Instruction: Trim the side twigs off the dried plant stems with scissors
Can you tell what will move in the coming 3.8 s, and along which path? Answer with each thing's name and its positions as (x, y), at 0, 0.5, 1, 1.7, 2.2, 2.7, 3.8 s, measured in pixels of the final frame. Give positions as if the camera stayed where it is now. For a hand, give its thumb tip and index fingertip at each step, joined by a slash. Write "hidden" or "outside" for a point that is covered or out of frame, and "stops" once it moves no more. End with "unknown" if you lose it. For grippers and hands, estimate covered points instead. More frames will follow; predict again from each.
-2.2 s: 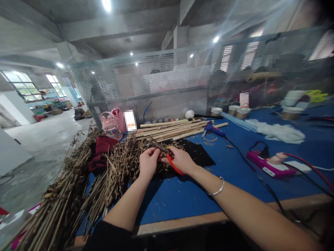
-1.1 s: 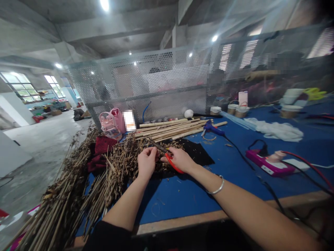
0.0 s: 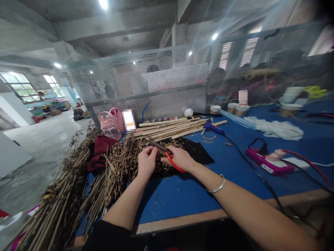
red and yellow handled scissors: (168, 152) (168, 153) (167, 153) (177, 143) (176, 145) (173, 149) (168, 148)
left hand: (157, 148)/(159, 150) (156, 147)/(158, 150) (155, 147)/(157, 151) (142, 144)/(142, 144) (145, 157)/(146, 151) (145, 149)/(146, 148) (161, 149)/(163, 153)
right hand: (162, 159)/(169, 156) (162, 159)/(168, 156) (162, 160)/(169, 156) (170, 145)/(176, 148) (169, 147)/(175, 150) (167, 150)/(173, 153) (159, 155)/(164, 155)

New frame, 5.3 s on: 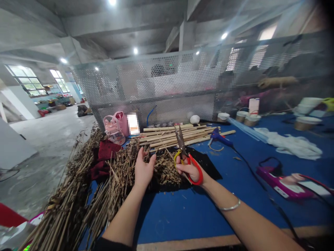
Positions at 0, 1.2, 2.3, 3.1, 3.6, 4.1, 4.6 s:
red and yellow handled scissors: (184, 155) (178, 163) (180, 158) (181, 160) (180, 161) (178, 162) (177, 163)
long dried plant stem: hidden (174, 187) (174, 187) (174, 188) (181, 190) stops
left hand: (154, 155)/(147, 149) (175, 169)/(175, 167) (169, 163)/(170, 164) (172, 166)/(173, 168) (175, 167)/(175, 168) (177, 169)/(179, 173) (177, 169)/(178, 173)
right hand: (175, 166)/(177, 164) (173, 165)/(176, 171) (181, 157)/(175, 165) (173, 164)/(178, 164) (173, 163)/(179, 168) (173, 165)/(176, 171) (171, 169)/(174, 169)

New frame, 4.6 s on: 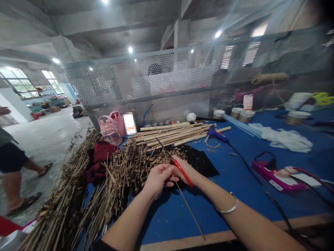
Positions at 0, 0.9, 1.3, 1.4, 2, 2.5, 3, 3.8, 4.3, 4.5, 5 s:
long dried plant stem: (180, 190) (178, 186) (178, 187) (178, 187) (171, 190) (168, 188) (167, 186) (167, 188) (169, 186) (172, 185) (173, 185)
left hand: (174, 167)/(176, 171) (172, 165)/(172, 166) (173, 166)/(174, 167) (172, 166)/(173, 166) (170, 164)/(169, 169) (169, 164)/(168, 168) (169, 164)/(167, 168) (167, 163)/(164, 168) (167, 163)/(168, 165) stops
right hand: (168, 168)/(171, 167) (167, 171)/(173, 168) (166, 171)/(173, 168) (166, 170)/(173, 168) (165, 172)/(170, 170) (166, 170)/(174, 170) (165, 171)/(174, 171) (166, 171)/(172, 169) (166, 171)/(172, 170) (165, 170)/(171, 170) (165, 174)/(169, 168)

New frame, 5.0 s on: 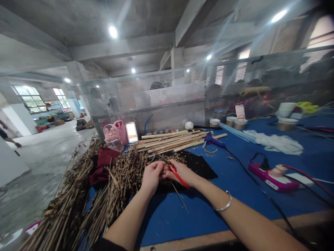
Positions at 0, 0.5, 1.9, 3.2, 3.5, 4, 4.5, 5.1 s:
red and yellow handled scissors: (171, 167) (172, 167) (172, 159) (171, 165) stops
long dried plant stem: (172, 184) (172, 183) (171, 180) (167, 181) (160, 187) (163, 187) stops

